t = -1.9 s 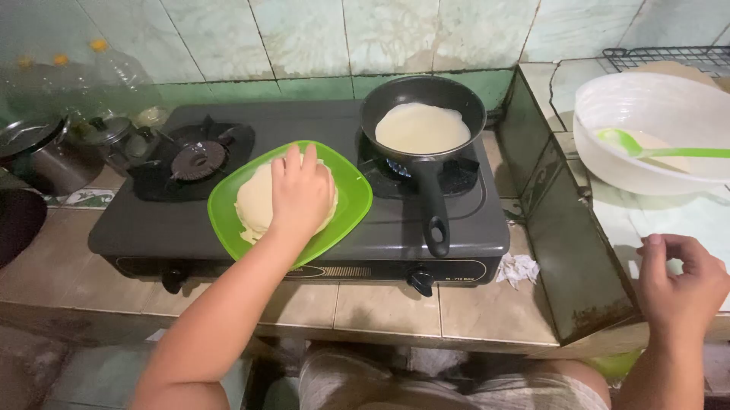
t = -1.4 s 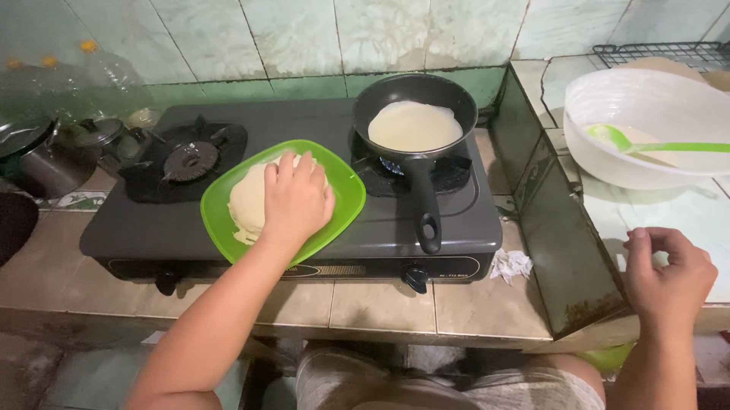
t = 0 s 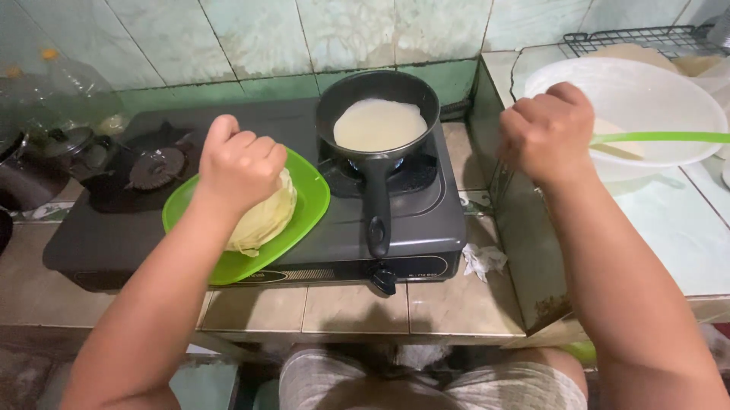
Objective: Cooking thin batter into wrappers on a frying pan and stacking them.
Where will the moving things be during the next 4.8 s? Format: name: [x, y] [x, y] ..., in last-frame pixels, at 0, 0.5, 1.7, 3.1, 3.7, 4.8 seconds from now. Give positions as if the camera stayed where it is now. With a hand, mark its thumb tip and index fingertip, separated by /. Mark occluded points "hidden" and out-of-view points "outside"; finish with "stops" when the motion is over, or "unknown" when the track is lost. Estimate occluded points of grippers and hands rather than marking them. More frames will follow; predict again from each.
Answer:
left hand: [269, 159]/[260, 167] [311, 152]/[303, 158] [477, 198]/[525, 170] [463, 160]/[515, 127] [467, 159]/[530, 138] [485, 165]/[540, 127]
right hand: [510, 136]/[519, 133] [474, 148]/[472, 140] [464, 153]/[472, 149] [465, 170]/[472, 142] [466, 164]/[469, 150] [469, 167]/[477, 142]

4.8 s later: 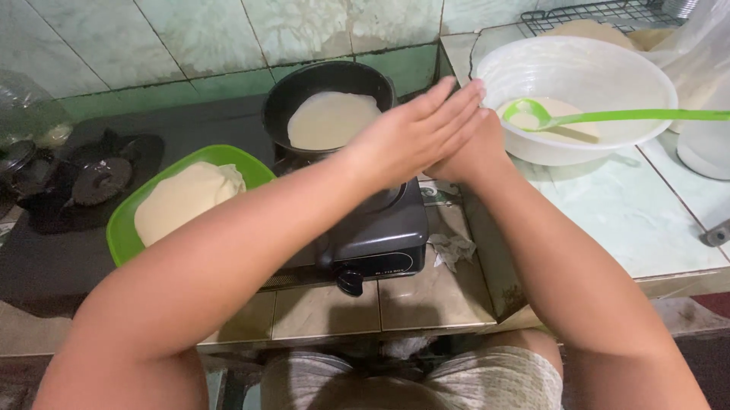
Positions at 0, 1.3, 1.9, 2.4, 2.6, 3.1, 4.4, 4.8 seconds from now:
left hand: [436, 146]/[486, 103] [474, 201]/[469, 194] [493, 198]/[481, 197] [447, 97]/[463, 47] [458, 140]/[446, 110] [453, 173]/[436, 152] [391, 103]/[396, 85] [296, 133]/[275, 131]
right hand: [426, 149]/[433, 122] [415, 141]/[432, 139] [417, 139]/[434, 139] [491, 114]/[533, 72] [388, 244]/[377, 204] [395, 214]/[403, 228] [424, 123]/[414, 104] [395, 148]/[440, 152]

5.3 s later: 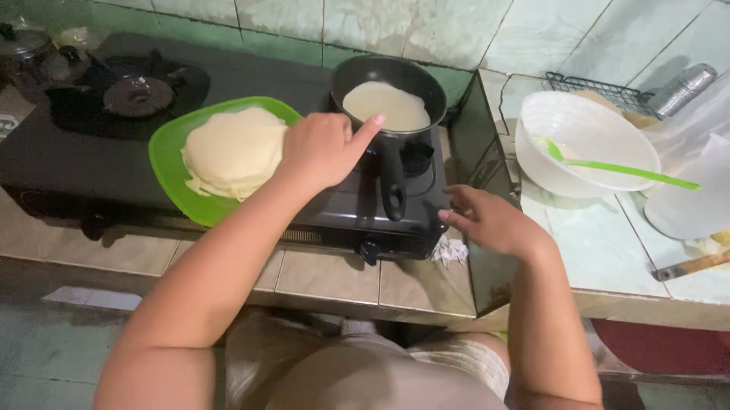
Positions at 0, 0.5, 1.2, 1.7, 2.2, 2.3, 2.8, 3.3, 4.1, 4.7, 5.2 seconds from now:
black frying pan: [388, 96] [388, 96] [389, 84] [339, 30] [113, 19] [116, 29] [242, 122] [220, 109] outside [463, 65] [469, 72]
green plastic ladle: [610, 167] [610, 167] [610, 167] [610, 167] [610, 167] [610, 167] [610, 167] [610, 167] [610, 167] [616, 153] [643, 147]
thin round cooked wrapper: [387, 107] [387, 107] [387, 96] [338, 46] [109, 17] [110, 28] [192, 97] [251, 145] stops
left hand: [383, 124]/[342, 152] [394, 146]/[379, 183] [399, 160]/[390, 174] [313, 181]/[304, 188] [143, 196]/[127, 204] [140, 207]/[113, 216] [172, 236]/[152, 235] [154, 240]/[128, 226] [265, 166]/[249, 169] [406, 190]/[393, 210] [412, 192]/[398, 210]
right hand: [441, 216]/[447, 193] [449, 228]/[453, 212] [448, 203]/[445, 197] [456, 208]/[452, 200] [443, 213]/[443, 206] [444, 215]/[440, 205] [437, 220]/[437, 212] [442, 222]/[440, 215] [559, 204]/[560, 197] [613, 170]/[605, 158] [652, 167]/[633, 159]

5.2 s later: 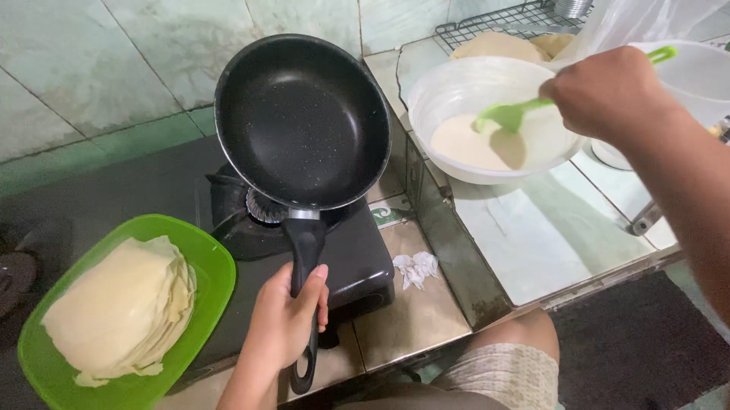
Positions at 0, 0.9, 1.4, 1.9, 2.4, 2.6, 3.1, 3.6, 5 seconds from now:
black frying pan: [302, 123] [301, 128] [316, 132] [289, 31] [315, 22] [290, 6] [295, 14] [273, 43] [325, 163]
green plastic ladle: [559, 97] [526, 112] [542, 109] [566, 83] [575, 82] [581, 95] [581, 138] [575, 124] [544, 93]
left hand: [324, 269]/[319, 293] [322, 272]/[317, 291] [335, 268]/[332, 286] [419, 132]/[394, 153] [430, 140]/[407, 141] [431, 136]/[404, 133] [435, 133]/[401, 134] [372, 155]/[369, 171] [327, 284]/[321, 309]
right hand: [580, 104]/[557, 100] [528, 117]/[521, 107] [551, 111]/[538, 102] [581, 86]/[555, 83] [574, 94]/[566, 92] [586, 109]/[569, 108] [568, 146]/[564, 136] [573, 130]/[566, 121] [561, 93]/[569, 77]

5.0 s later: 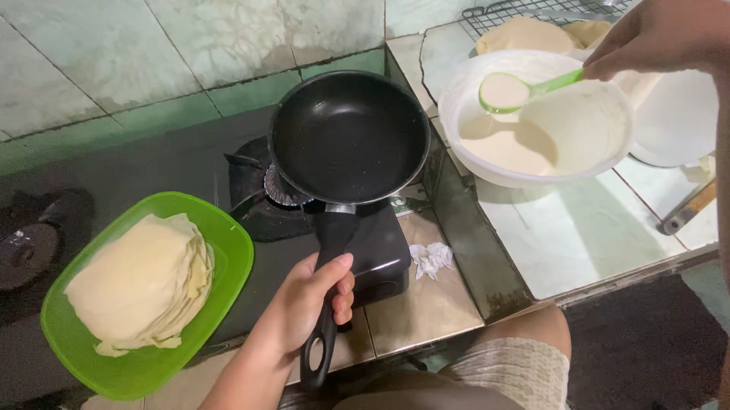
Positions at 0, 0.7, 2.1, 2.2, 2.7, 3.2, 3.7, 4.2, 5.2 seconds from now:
black frying pan: [349, 138] [359, 143] [331, 148] [326, 147] [290, 135] [297, 137] [289, 132] [275, 140] [272, 133]
green plastic ladle: [575, 76] [574, 68] [379, 87] [368, 92] [358, 96] [387, 101] [396, 76] [382, 69] [379, 67]
left hand: [346, 257]/[339, 281] [353, 261]/[346, 285] [325, 276]/[323, 289] [320, 277]/[319, 290] [293, 268]/[285, 295] [279, 247]/[267, 268] [288, 237]/[291, 249] [286, 237]/[292, 248] [287, 225]/[284, 242]
right hand: [590, 80]/[599, 63] [589, 66]/[596, 55] [385, 97]/[385, 86] [379, 102]/[382, 98] [354, 101]/[361, 99] [383, 105]/[392, 107] [395, 92]/[393, 93] [384, 84]/[377, 80] [378, 81]/[378, 83]

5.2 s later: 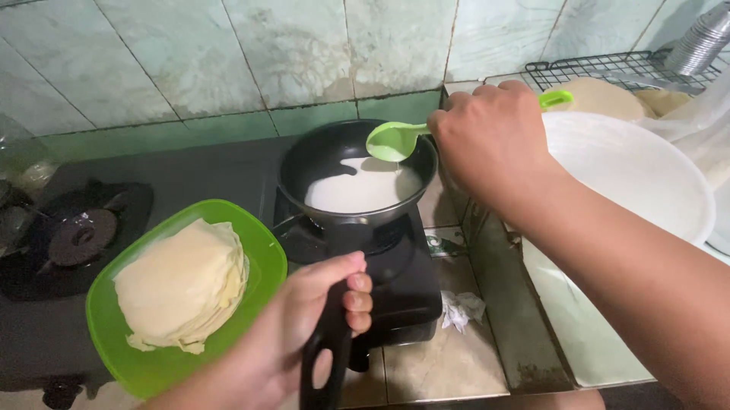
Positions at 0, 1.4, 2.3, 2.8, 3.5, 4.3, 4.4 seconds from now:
black frying pan: [358, 171] [364, 131] [373, 181] [399, 195] [403, 211] stops
green plastic ladle: [462, 121] [434, 76] [633, 136] [671, 181] [646, 151] [465, 156] [464, 152]
left hand: [357, 258]/[351, 274] [371, 305]/[371, 316] [333, 302]/[318, 330] [341, 294]/[350, 311] [353, 327]/[352, 340] [363, 330]/[347, 357] [360, 329]/[344, 355]
right hand: [459, 133]/[458, 135] [429, 86]/[434, 88] [640, 140]/[649, 114] [678, 182]/[658, 181] [661, 158]/[676, 148] [461, 159]/[464, 159] [462, 155]/[465, 157]

